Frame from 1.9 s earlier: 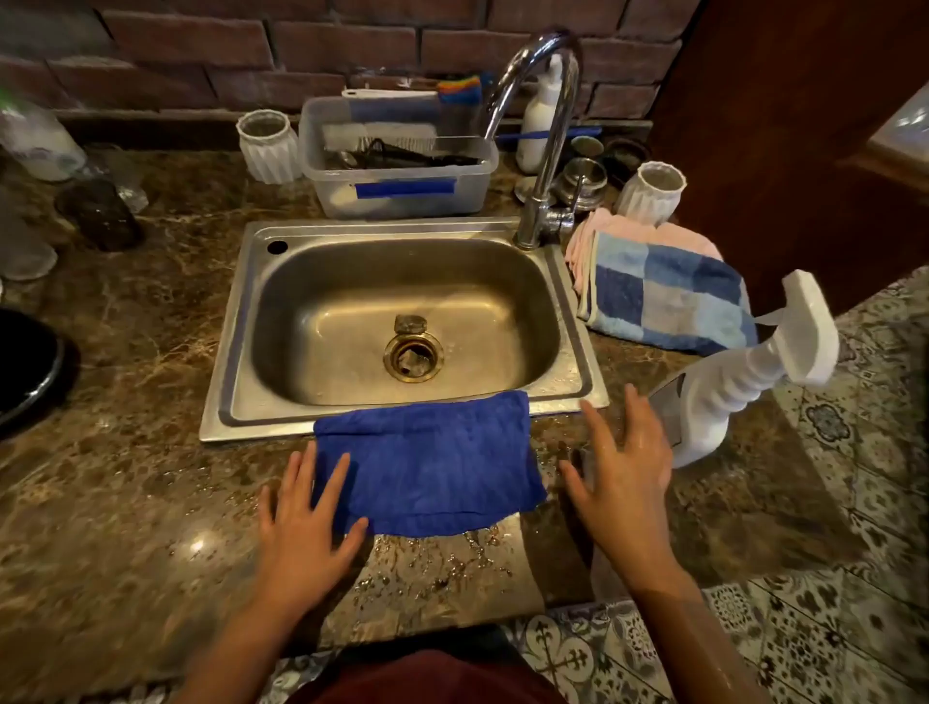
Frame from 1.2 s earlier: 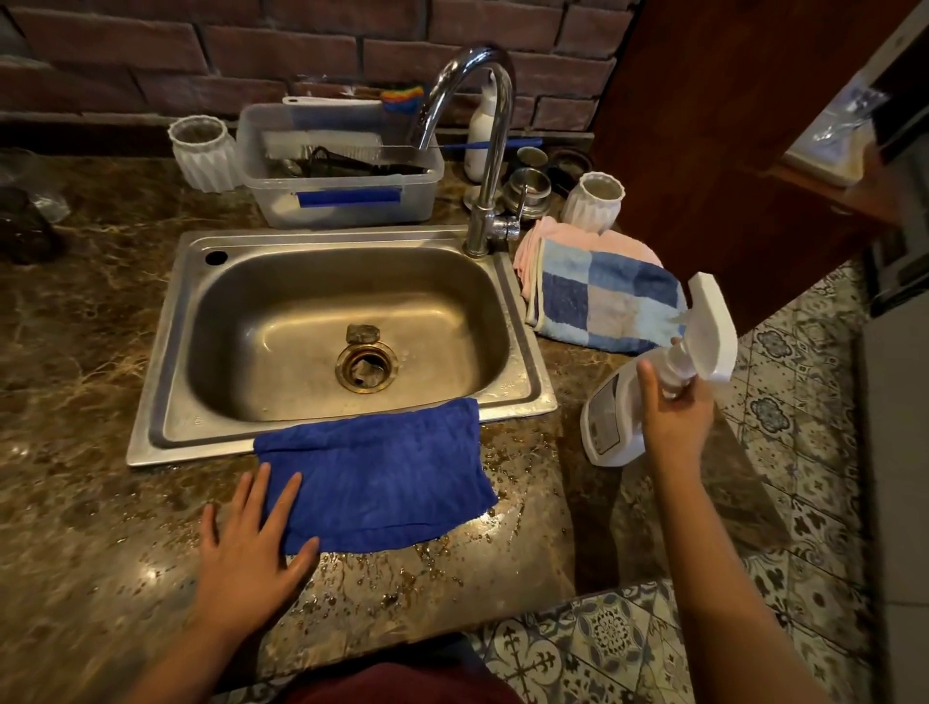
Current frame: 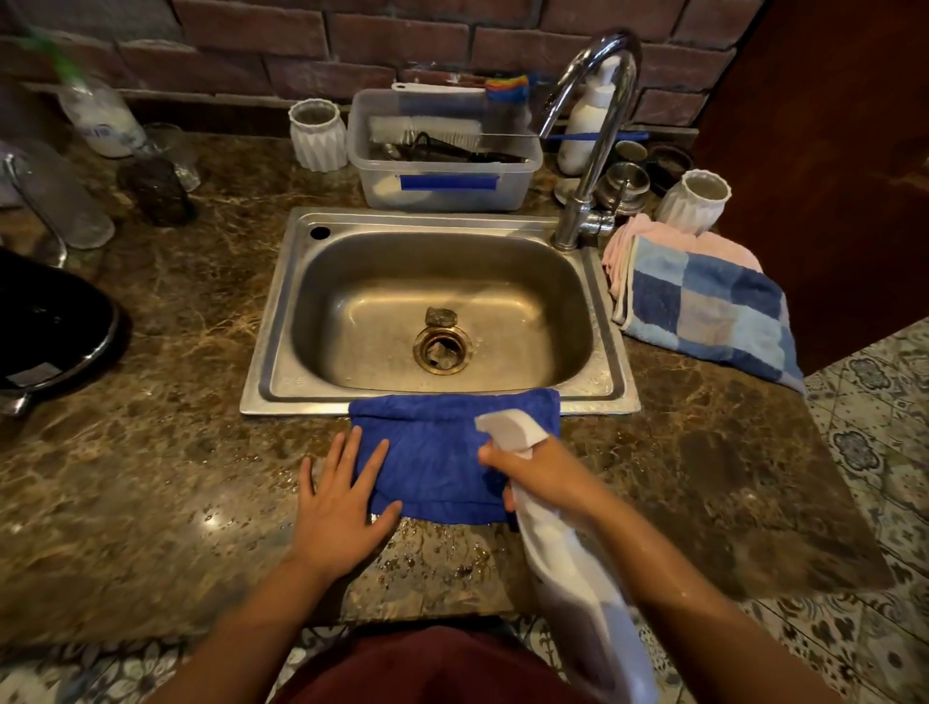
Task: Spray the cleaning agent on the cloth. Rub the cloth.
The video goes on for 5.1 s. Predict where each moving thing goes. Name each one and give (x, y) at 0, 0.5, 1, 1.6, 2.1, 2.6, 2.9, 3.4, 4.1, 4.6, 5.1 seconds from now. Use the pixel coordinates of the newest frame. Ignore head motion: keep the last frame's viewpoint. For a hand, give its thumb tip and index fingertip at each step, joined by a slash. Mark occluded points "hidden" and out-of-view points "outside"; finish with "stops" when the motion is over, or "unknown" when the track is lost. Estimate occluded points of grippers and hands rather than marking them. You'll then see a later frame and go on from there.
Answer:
white spray bottle: (563, 559) (551, 562) (567, 565) (728, 402) (756, 383) stops
solid blue cloth: (447, 454) (447, 454) (447, 454) (447, 454) (447, 454) (447, 454) (450, 454) (461, 407) (507, 323) (490, 294) (493, 248)
left hand: (400, 500)/(378, 438) (399, 500)/(378, 437) (402, 501)/(378, 438) (405, 500)/(374, 437) (405, 500)/(371, 434) (402, 485)/(379, 432) (395, 450)/(349, 405) (414, 391)/(428, 382) (519, 279)/(542, 273) (499, 234)/(518, 244) (496, 217)/(517, 222)
right hand: (477, 453)/(483, 462) (468, 445)/(476, 469) (497, 438)/(506, 447) (757, 302)/(756, 317) (755, 336)/(789, 311) (732, 419)/(793, 409) (521, 433)/(559, 393) (499, 382)/(502, 378) (520, 242)/(515, 252) (513, 211)/(500, 219) (509, 213)/(492, 184)

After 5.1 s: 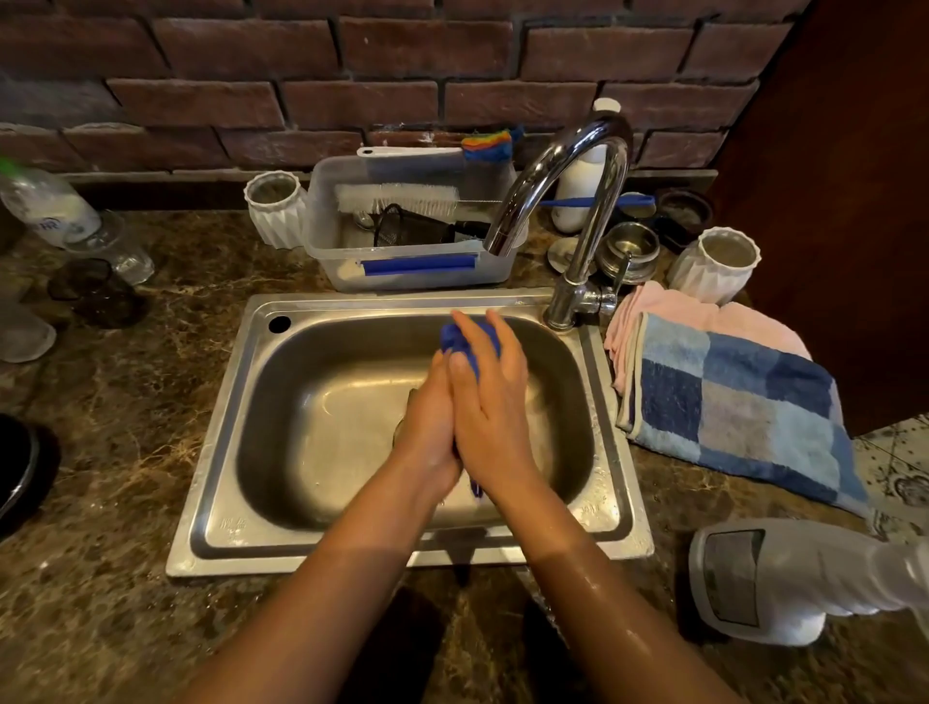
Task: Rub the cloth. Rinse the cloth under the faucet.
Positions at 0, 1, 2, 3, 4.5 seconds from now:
solid blue cloth: (464, 356) (498, 423) (481, 380) (481, 374) (454, 380)
left hand: (451, 349)/(482, 347) (485, 371)/(501, 384) (474, 382)/(457, 347) (478, 369)/(475, 338) (449, 374)/(450, 341)
right hand: (460, 358)/(439, 319) (500, 332)/(488, 348) (585, 311)/(573, 298) (631, 269)/(631, 243) (546, 321)/(550, 313)

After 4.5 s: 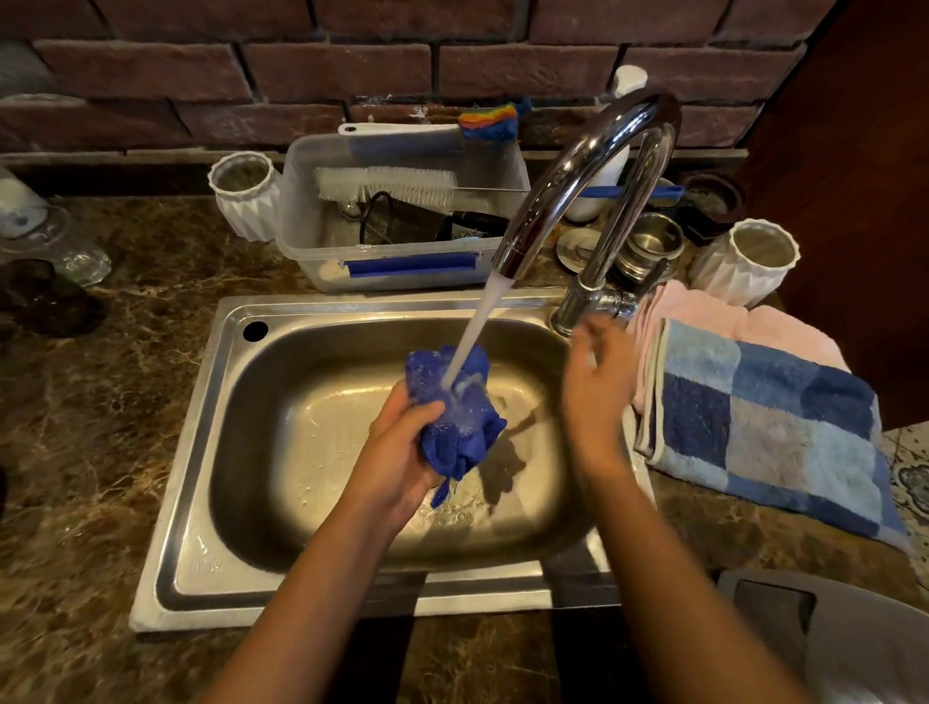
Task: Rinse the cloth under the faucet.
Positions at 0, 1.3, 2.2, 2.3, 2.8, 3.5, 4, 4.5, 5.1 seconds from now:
solid blue cloth: (453, 409) (436, 410) (434, 386) (429, 403) (437, 395) (438, 431) (437, 414) (433, 414) (427, 424)
left hand: (447, 406)/(448, 364) (414, 384)/(404, 358) (433, 365)/(445, 370) (416, 366)/(441, 382) (468, 370)/(464, 355) (407, 381)/(437, 386) (447, 374)/(455, 402) (454, 392)/(460, 376) (411, 364)/(434, 401)
right hand: (558, 336)/(563, 325) (458, 363)/(443, 358) (455, 366)/(430, 376) (435, 376)/(422, 388) (455, 359)/(432, 360) (452, 363)/(435, 350) (457, 390)/(431, 402) (459, 376)/(427, 387) (424, 397)/(426, 395)

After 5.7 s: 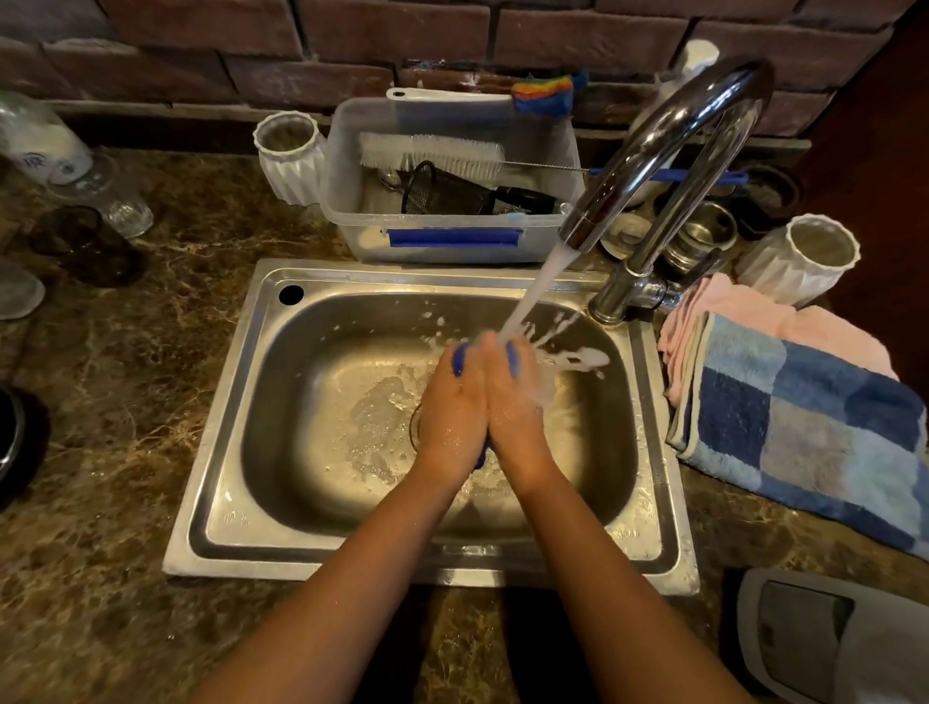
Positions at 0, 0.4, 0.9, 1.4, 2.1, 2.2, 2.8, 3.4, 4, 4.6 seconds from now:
solid blue cloth: (479, 377) (496, 395) (491, 390) (488, 396) (471, 382) (480, 379) (491, 398) (469, 450) (482, 386) (498, 413)
left hand: (480, 334)/(499, 348) (469, 353)/(483, 357) (489, 349)/(501, 336) (477, 337)/(499, 355) (465, 347)/(493, 349) (461, 340)/(495, 351) (468, 365)/(484, 366) (466, 358)/(499, 385) (472, 353)/(498, 357) (483, 369)/(505, 394)
right hand: (480, 335)/(469, 349) (501, 344)/(483, 349) (495, 348)/(490, 329) (487, 332)/(474, 347) (454, 356)/(451, 321) (465, 340)/(457, 329) (510, 339)/(493, 338) (468, 335)/(452, 364) (463, 356)/(450, 342) (508, 355)/(495, 375)

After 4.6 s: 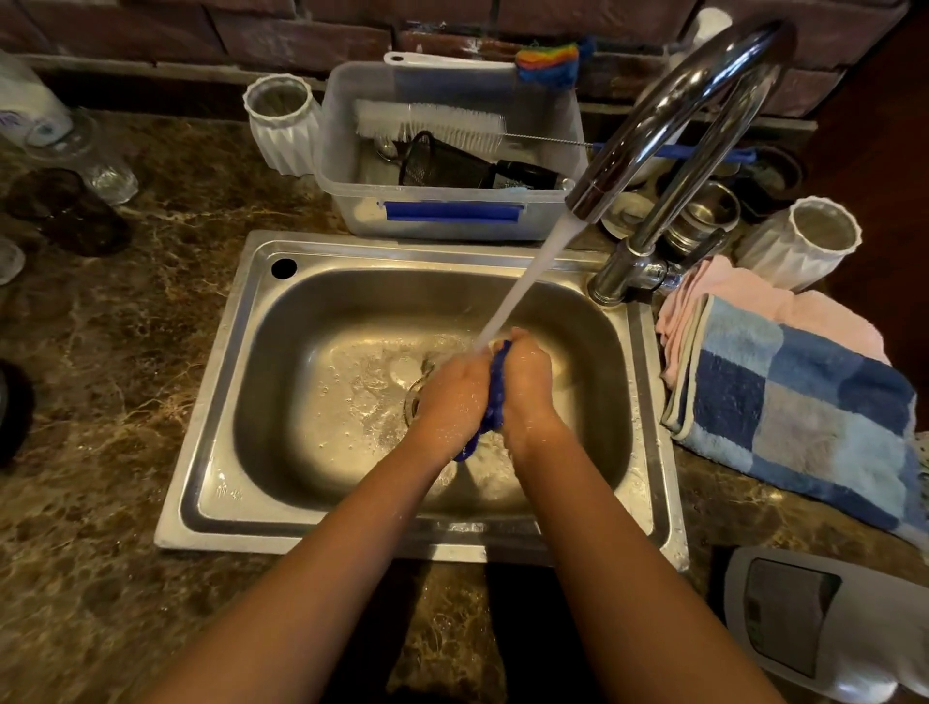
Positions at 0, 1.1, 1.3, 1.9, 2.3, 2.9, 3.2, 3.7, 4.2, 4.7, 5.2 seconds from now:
solid blue cloth: (495, 392) (487, 372) (471, 370) (481, 386) (477, 370) (453, 366) (488, 352) (460, 352) (459, 371) (499, 352) (461, 364)
left hand: (481, 347)/(502, 372) (434, 348)/(444, 352) (428, 327)/(447, 330) (470, 317)/(498, 341) (456, 342)/(454, 344) (428, 337)/(443, 331) (467, 324)/(472, 307) (488, 332)/(476, 330) (433, 321)/(459, 334) (458, 315)/(495, 327) (450, 324)/(479, 321)
right hand: (507, 334)/(492, 353) (502, 344)/(517, 328) (487, 360)/(490, 339) (483, 319)/(472, 338) (481, 345)/(477, 344) (474, 350)/(507, 297) (506, 335)/(524, 305) (472, 332)/(448, 332) (479, 344)/(461, 336) (471, 316)/(469, 317) (461, 317)/(465, 282)

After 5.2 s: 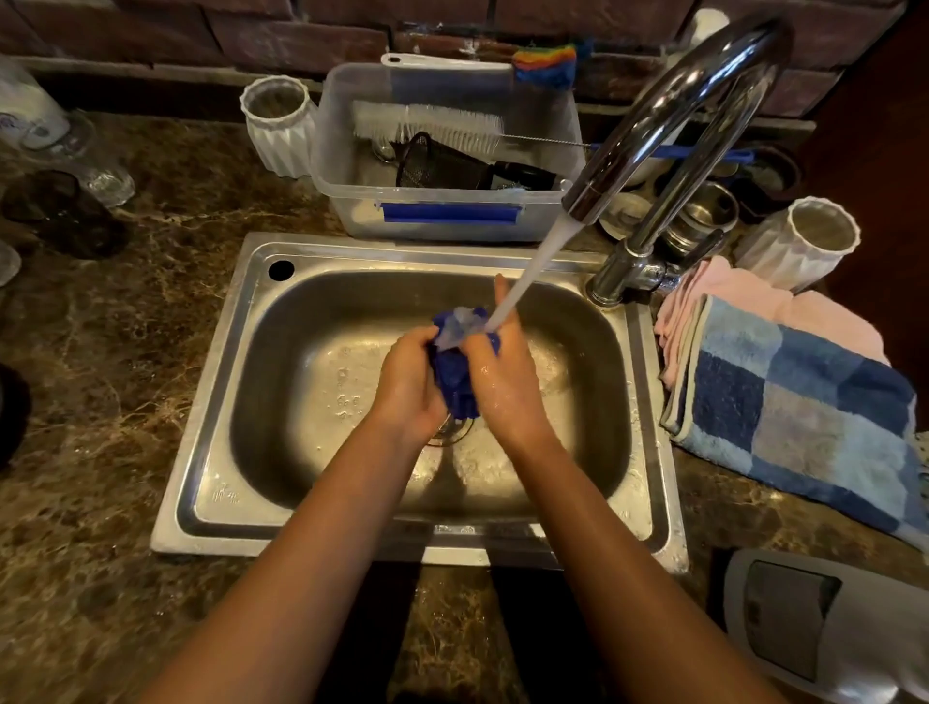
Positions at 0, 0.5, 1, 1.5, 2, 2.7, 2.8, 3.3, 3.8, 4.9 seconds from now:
solid blue cloth: (459, 366) (475, 374) (491, 360) (480, 393) (508, 354) (461, 373) (471, 367) (461, 374) (479, 390) (489, 367)
left hand: (447, 325)/(477, 322) (463, 320)/(499, 352) (511, 349)/(502, 320) (461, 312)/(488, 333) (501, 337)/(508, 334) (459, 360)/(462, 337) (431, 367)/(452, 343) (416, 373)/(428, 351) (443, 371)/(473, 372) (466, 340)/(477, 325)
right hand: (458, 318)/(462, 284) (487, 301)/(474, 313) (504, 318)/(465, 325) (500, 336)/(470, 342) (497, 328)/(471, 325) (494, 371)/(482, 357) (521, 362)/(501, 354) (511, 337)/(492, 325) (499, 338)/(505, 326) (488, 316)/(473, 319)

